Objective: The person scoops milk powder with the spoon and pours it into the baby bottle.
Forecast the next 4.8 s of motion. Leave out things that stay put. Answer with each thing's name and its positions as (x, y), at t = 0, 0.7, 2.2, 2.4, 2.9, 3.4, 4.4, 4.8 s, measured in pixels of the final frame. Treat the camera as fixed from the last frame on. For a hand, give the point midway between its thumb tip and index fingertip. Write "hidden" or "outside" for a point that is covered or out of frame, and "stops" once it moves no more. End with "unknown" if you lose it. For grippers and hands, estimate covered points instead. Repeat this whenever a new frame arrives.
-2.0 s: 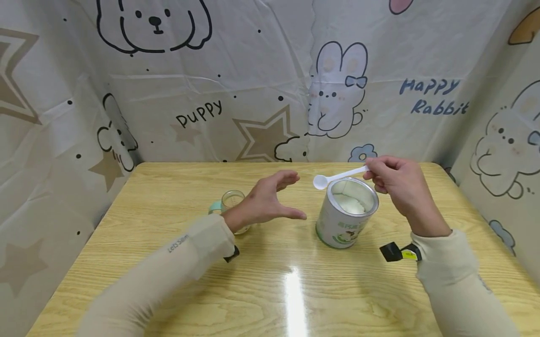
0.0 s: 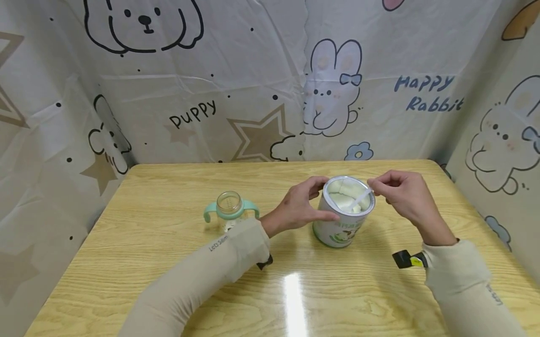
white plastic measuring spoon: (360, 198) (353, 202) (359, 194) (359, 194) (359, 194) (361, 189) (358, 177) (349, 173)
left hand: (333, 198) (333, 198) (332, 198) (332, 198) (332, 198) (325, 197) (304, 191) (296, 190)
right hand: (367, 185) (354, 196) (376, 183) (376, 183) (377, 183) (380, 178) (379, 166) (370, 161)

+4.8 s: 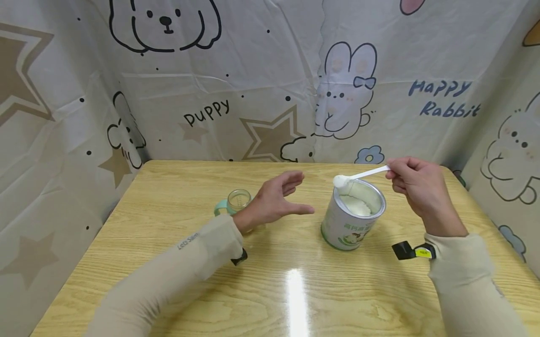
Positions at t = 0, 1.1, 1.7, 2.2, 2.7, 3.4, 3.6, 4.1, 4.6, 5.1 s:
white plastic measuring spoon: (361, 175) (339, 170) (326, 168) (314, 168) (299, 168) (286, 170) (280, 170) (270, 172) (260, 177) (255, 183)
left hand: (307, 190) (276, 185) (262, 187) (252, 188) (247, 193) (245, 197) stops
right hand: (383, 164) (359, 159) (346, 157) (333, 156) (318, 155) (305, 156) (301, 157) (289, 159) (279, 164) (273, 171)

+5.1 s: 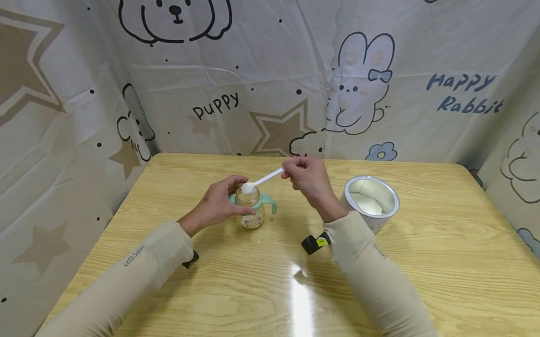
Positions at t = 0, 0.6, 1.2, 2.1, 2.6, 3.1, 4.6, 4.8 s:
white plastic measuring spoon: (264, 179) (260, 187) (260, 189) (263, 187) (269, 182) (283, 180) (343, 177) (349, 178)
left hand: (252, 195) (252, 195) (252, 195) (252, 195) (253, 196) (257, 189) (288, 186) (292, 187)
right hand: (282, 167) (273, 174) (278, 179) (281, 175) (289, 169) (304, 166) (368, 165) (374, 165)

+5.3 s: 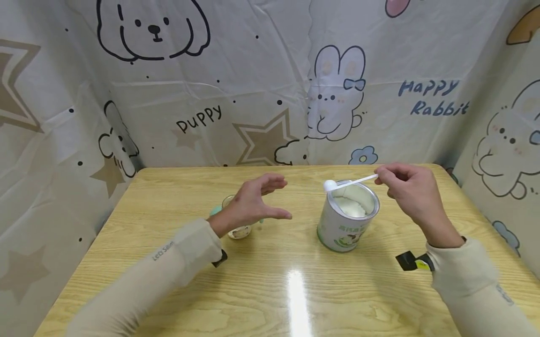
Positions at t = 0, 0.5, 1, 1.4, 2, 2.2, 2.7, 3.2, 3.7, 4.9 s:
white plastic measuring spoon: (351, 183) (363, 185) (365, 189) (365, 193) (365, 195) (366, 201) (364, 201) (345, 197) (353, 198) (364, 191)
left hand: (287, 197) (301, 202) (315, 204) (324, 205) (337, 203) stops
right hand: (373, 172) (387, 174) (387, 178) (384, 182) (374, 183) (372, 187) (363, 187) (348, 189) (360, 183) (383, 182)

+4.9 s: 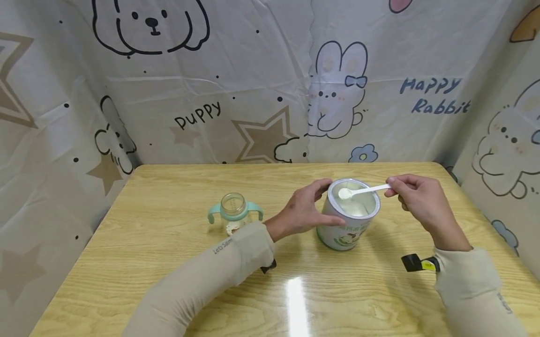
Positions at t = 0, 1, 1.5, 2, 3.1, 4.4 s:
white plastic measuring spoon: (364, 190) (359, 176) (347, 175) (336, 173) (307, 176) (269, 178)
left hand: (337, 200) (300, 192) (288, 190) (273, 188) (249, 191) (238, 202)
right hand: (384, 181) (380, 168) (367, 166) (354, 164) (325, 165) (289, 168)

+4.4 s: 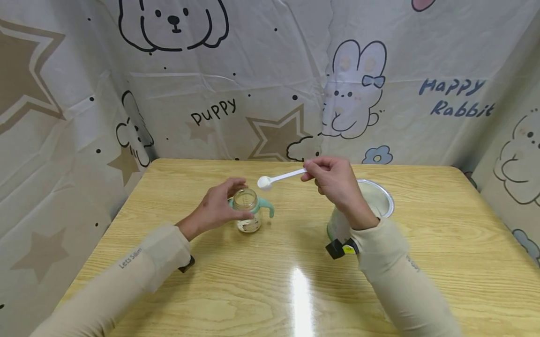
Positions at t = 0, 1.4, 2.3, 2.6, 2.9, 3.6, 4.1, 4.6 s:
white plastic measuring spoon: (283, 176) (260, 192) (262, 193) (265, 190) (272, 187) (309, 175) (343, 176) (364, 177)
left hand: (250, 198) (249, 200) (250, 199) (251, 200) (252, 196) (269, 189) (285, 190) (300, 192)
right hand: (303, 166) (275, 185) (279, 187) (283, 182) (291, 179) (329, 165) (366, 166) (386, 167)

